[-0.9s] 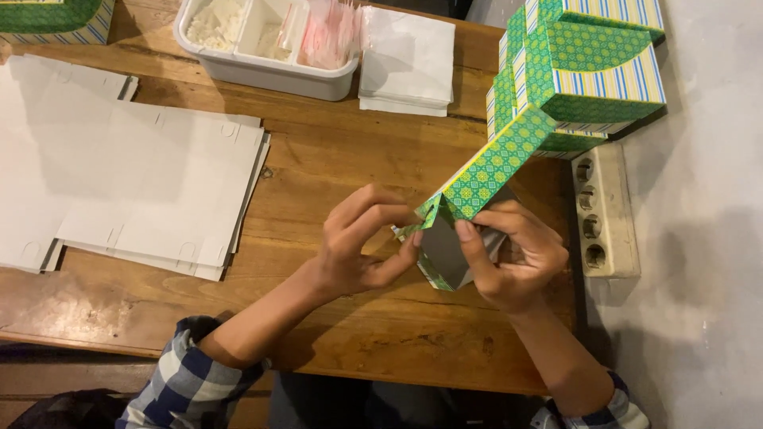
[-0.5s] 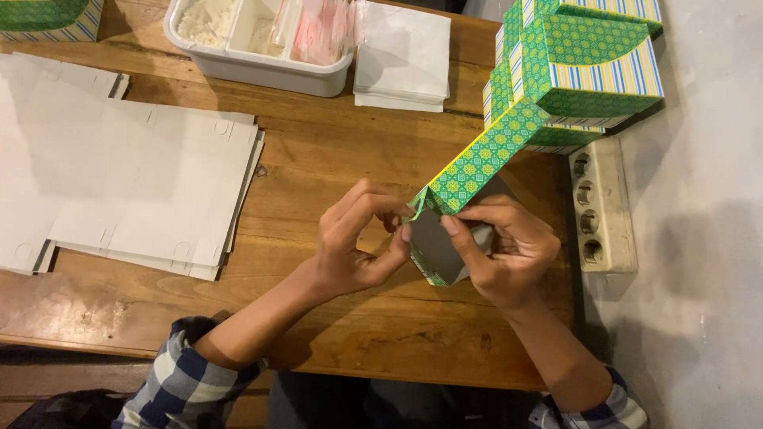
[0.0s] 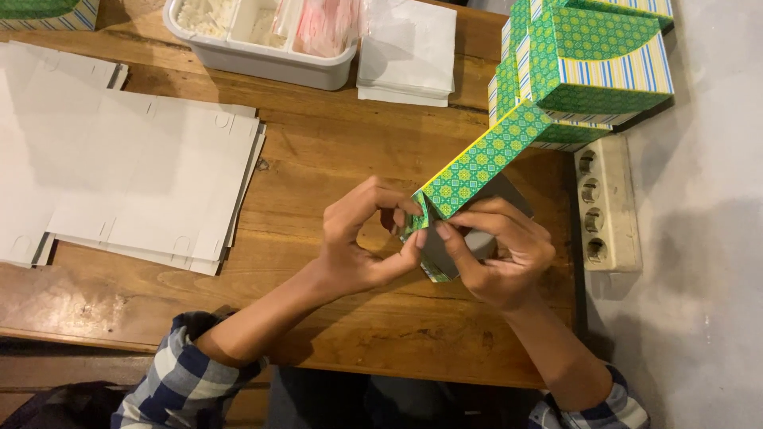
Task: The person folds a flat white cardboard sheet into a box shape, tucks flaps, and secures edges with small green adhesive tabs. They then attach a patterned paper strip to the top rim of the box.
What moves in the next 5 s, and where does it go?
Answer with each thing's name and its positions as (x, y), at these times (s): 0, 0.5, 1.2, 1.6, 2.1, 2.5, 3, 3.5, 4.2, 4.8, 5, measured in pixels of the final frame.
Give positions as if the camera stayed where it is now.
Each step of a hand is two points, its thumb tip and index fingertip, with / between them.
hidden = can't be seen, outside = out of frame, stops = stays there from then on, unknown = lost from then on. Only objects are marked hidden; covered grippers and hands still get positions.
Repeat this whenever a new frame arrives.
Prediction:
green patterned cardboard box: (465, 212) (465, 211) (466, 212) (466, 207) (450, 197) (426, 193) (419, 200) (418, 204) (408, 211) stops
left hand: (425, 228)/(420, 211) (420, 220)/(422, 213) (422, 216)/(427, 216) (424, 213)/(429, 209) (389, 173)/(389, 166) (363, 137)/(366, 128) (370, 142)/(364, 133) (368, 145)/(358, 148) (350, 143)/(340, 138) (402, 175)/(369, 106) (400, 168)/(371, 110)
right hand: (439, 220)/(451, 219) (437, 217)/(450, 214) (432, 221)/(443, 215) (439, 221)/(443, 210) (468, 229)/(456, 215) (490, 184)/(520, 136) (494, 189)/(506, 155) (487, 190)/(503, 157) (466, 213)/(491, 175) (485, 193)/(498, 167) (493, 166)/(505, 138)

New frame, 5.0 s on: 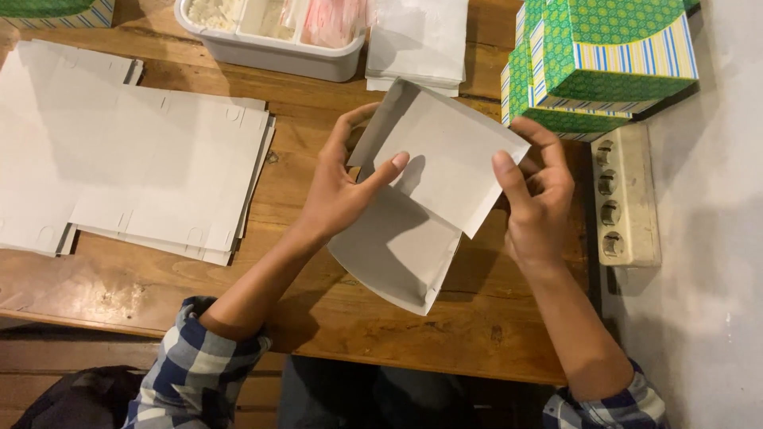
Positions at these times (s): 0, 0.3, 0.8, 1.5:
green patterned cardboard box: (417, 200) (414, 205) (416, 208) (496, 228)
left hand: (405, 159)/(377, 100) (400, 177)/(371, 116) (402, 176)/(381, 118) (456, 245)/(437, 154)
right hand: (501, 157)/(515, 128) (491, 147)/(478, 152) (429, 202)/(434, 185) (503, 216)/(499, 213)

